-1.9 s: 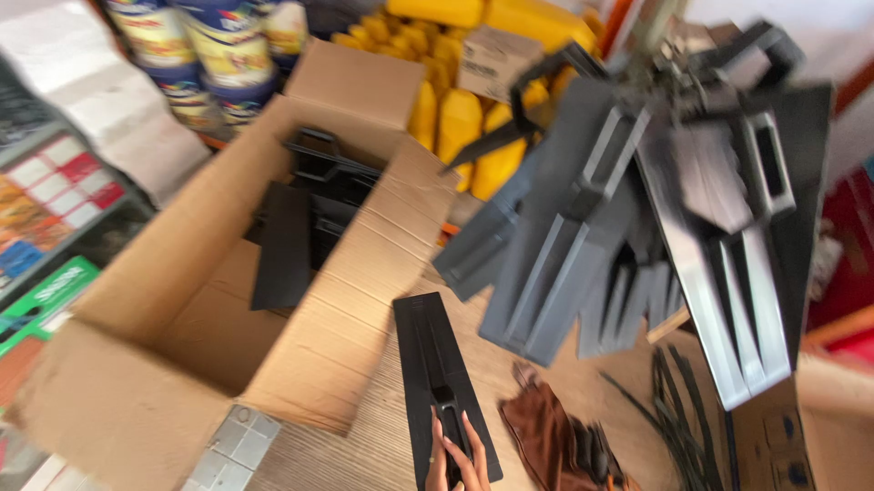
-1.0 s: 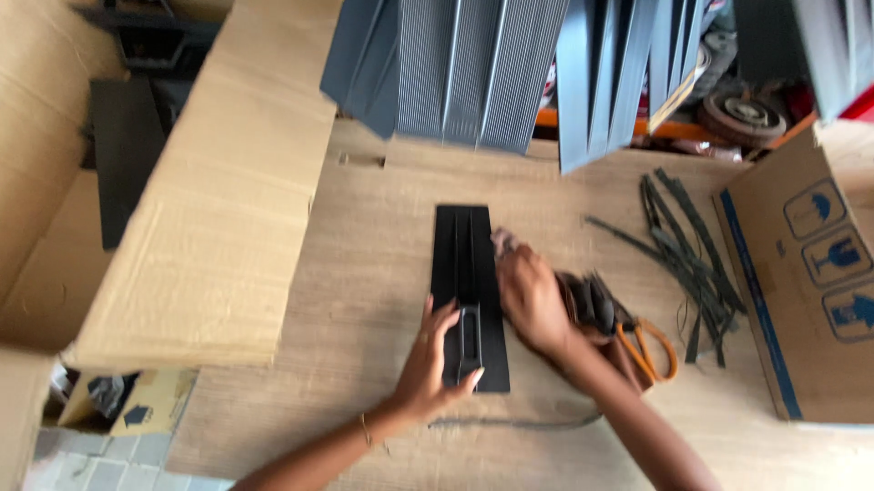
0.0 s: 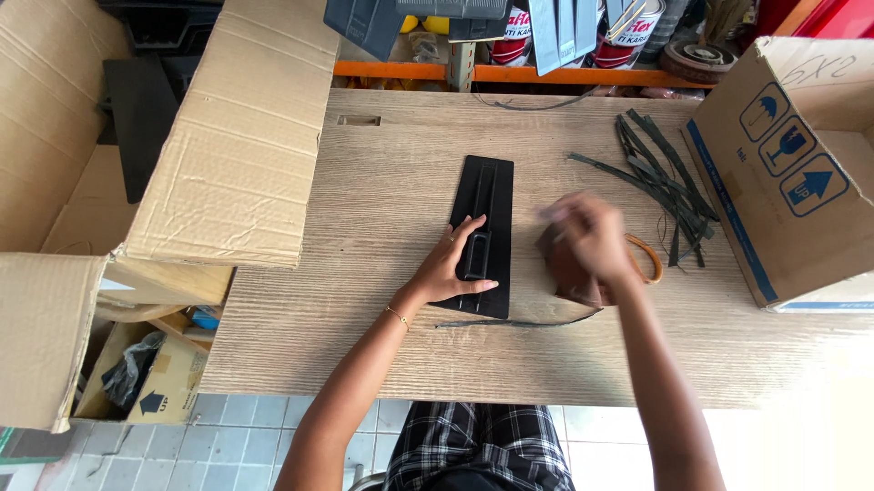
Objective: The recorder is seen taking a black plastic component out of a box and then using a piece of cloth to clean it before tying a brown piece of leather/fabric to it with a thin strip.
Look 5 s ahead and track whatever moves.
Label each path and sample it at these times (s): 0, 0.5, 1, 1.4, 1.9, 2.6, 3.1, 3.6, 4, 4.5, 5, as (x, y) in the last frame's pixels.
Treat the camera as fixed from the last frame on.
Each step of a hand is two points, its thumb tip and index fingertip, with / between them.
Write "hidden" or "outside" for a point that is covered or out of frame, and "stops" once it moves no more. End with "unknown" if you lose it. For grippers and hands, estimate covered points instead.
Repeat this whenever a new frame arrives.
brown and grey cloth: (576, 266) (583, 261) (599, 256) (594, 255) (593, 249) (592, 250) (583, 254) stops
right hand: (562, 215)/(557, 212) (481, 311)/(482, 291) (506, 274)/(501, 243) (502, 277)/(496, 268) (509, 289)/(505, 283) (505, 267)/(495, 259) (515, 345)/(497, 317) (490, 328)/(485, 290) (488, 335)/(483, 296) (496, 314)/(496, 276) (494, 339)/(487, 295)

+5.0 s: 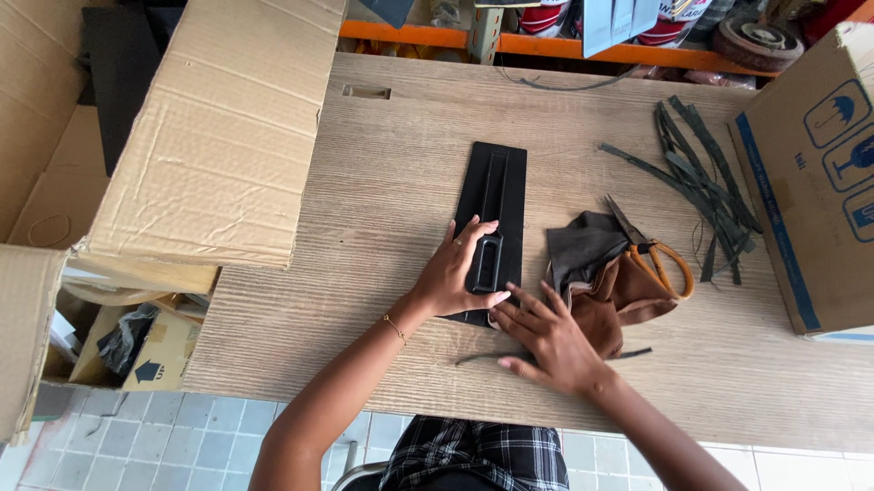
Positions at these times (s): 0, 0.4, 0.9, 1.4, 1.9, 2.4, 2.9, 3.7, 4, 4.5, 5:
brown and grey cloth: (604, 277) (615, 269) (622, 254) (610, 231) (625, 253) (611, 267) (629, 263) (627, 261) (633, 265) (628, 258) (620, 246)
thin dark green strip: (550, 357) (550, 357) (550, 357) (550, 357) (550, 357) (550, 357) (550, 357) (574, 389) (608, 418) (568, 358) (568, 358)
left hand: (506, 298)/(490, 223) (506, 298)/(493, 224) (504, 294)/(492, 222) (505, 296)/(491, 221) (507, 299)/(490, 228) (508, 300)/(489, 228) (506, 299)/(490, 225) (504, 298)/(487, 222) (491, 312)/(481, 228) (486, 307)/(481, 231) (505, 297)/(497, 209)
right hand: (497, 362)/(493, 309) (505, 305)/(501, 269) (510, 223)/(505, 196) (503, 164)/(512, 142) (503, 213)/(505, 182) (495, 301)/(490, 280) (523, 278)/(514, 243) (520, 288)/(510, 270) (521, 272)/(510, 253) (522, 240)/(513, 216) (512, 265)/(505, 251)

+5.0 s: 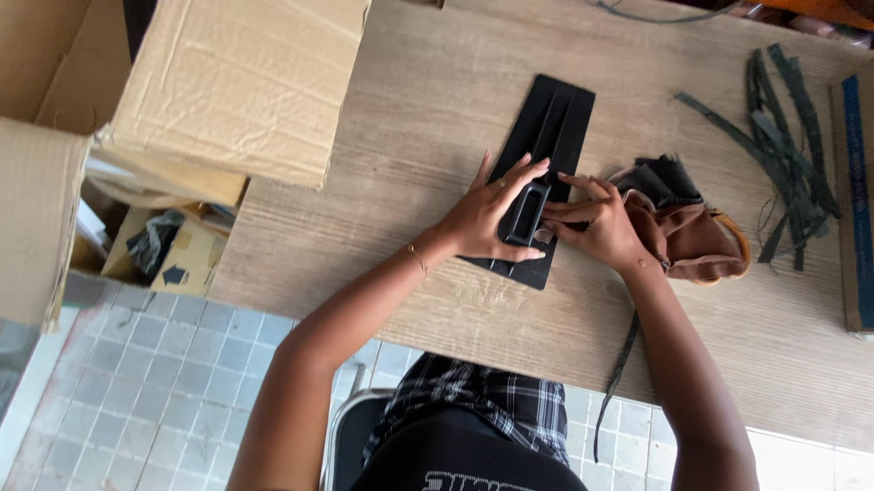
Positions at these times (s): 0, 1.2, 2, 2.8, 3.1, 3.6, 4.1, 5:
brown and grey cloth: (676, 222) (660, 216) (681, 235) (669, 227) (660, 225) (682, 239) (677, 231) (684, 245)
right hand: (549, 229)/(543, 213) (585, 109)/(596, 109) (548, 245)/(547, 241) (552, 167)/(552, 162) (574, 115)/(568, 111) (537, 212)/(550, 160) (562, 153)/(565, 117) (545, 218)/(547, 182)

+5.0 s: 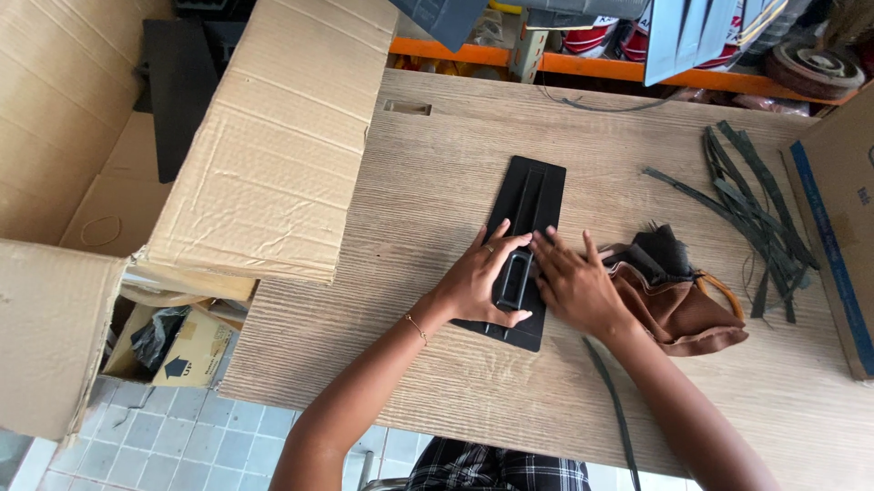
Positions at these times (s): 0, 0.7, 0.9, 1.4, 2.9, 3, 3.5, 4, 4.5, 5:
black plastic trowel: (519, 248) (522, 255) (524, 255) (517, 280) (518, 279) (519, 277) (517, 274) (521, 298) (528, 300) (526, 303)
brown and grey cloth: (669, 297) (683, 297) (683, 295) (670, 298) (651, 321) (653, 320) (681, 306) (693, 336) (669, 336) (670, 321)
thin dark green strip: (617, 409) (626, 477) hidden hidden hidden hidden hidden hidden hidden hidden
left hand: (528, 317)/(526, 236) (522, 326)/(529, 242) (514, 320)/(529, 242) (468, 313)/(525, 264) (507, 280)/(487, 227) (505, 272)/(481, 225) (502, 265)/(487, 244) (496, 241)/(474, 213) (534, 212)/(523, 189) (533, 216)/(525, 189)
right hand: (536, 280)/(533, 245) (555, 285)/(541, 251) (562, 254)/(556, 219) (575, 224)/(566, 204) (504, 312)/(511, 263) (508, 308)/(513, 261) (567, 265)/(581, 235) (584, 341)/(581, 309) (558, 394)/(547, 355) (556, 309)/(547, 300)

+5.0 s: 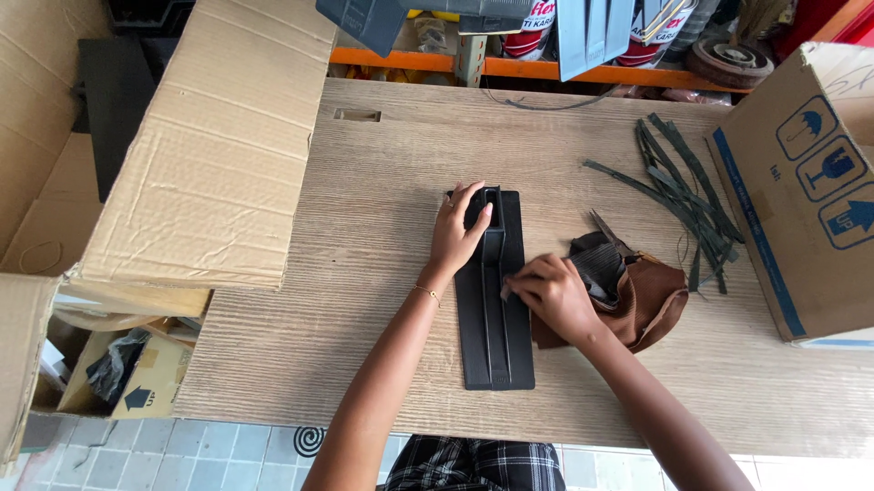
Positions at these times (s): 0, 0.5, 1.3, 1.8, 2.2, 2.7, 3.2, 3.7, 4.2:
right hand: (519, 293)/(510, 284) (503, 217)/(499, 205) (514, 276)/(506, 259) (520, 247)/(508, 223) (522, 249)/(514, 232) (514, 262)/(507, 250) (523, 249)/(516, 224) (531, 244)/(521, 213) (520, 255)/(505, 229)

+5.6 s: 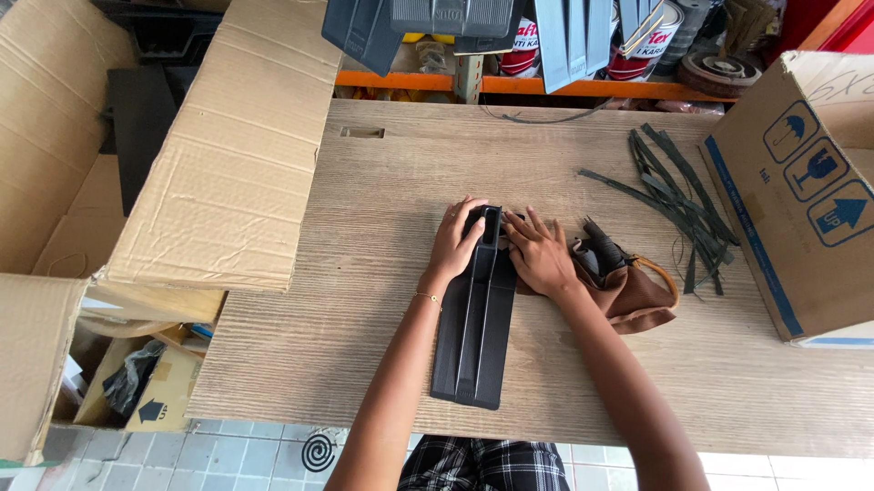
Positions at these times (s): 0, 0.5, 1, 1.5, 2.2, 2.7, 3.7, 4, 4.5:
black plastic trowel: (475, 304) (480, 304) (480, 302) (483, 304) (480, 309) (480, 309) (475, 304) (446, 291) (440, 281)
brown and grey cloth: (620, 286) (619, 288) (621, 283) (626, 285) (625, 291) (630, 286) (625, 288) (638, 299) (634, 295)
left hand: (484, 219)/(483, 199) (494, 225)/(489, 197) (505, 236)/(493, 198) (505, 236)/(492, 199) (501, 237)/(490, 201) (500, 236)/(492, 202) (508, 234)/(484, 196) (508, 241)/(508, 207) (505, 262)/(528, 227)
right hand: (512, 246)/(504, 220) (499, 260)/(498, 244) (513, 233)/(508, 208) (519, 233)/(517, 208) (507, 265)/(503, 233) (528, 245)/(521, 222) (516, 245)/(522, 210) (538, 281)/(534, 244) (544, 271)/(537, 237)

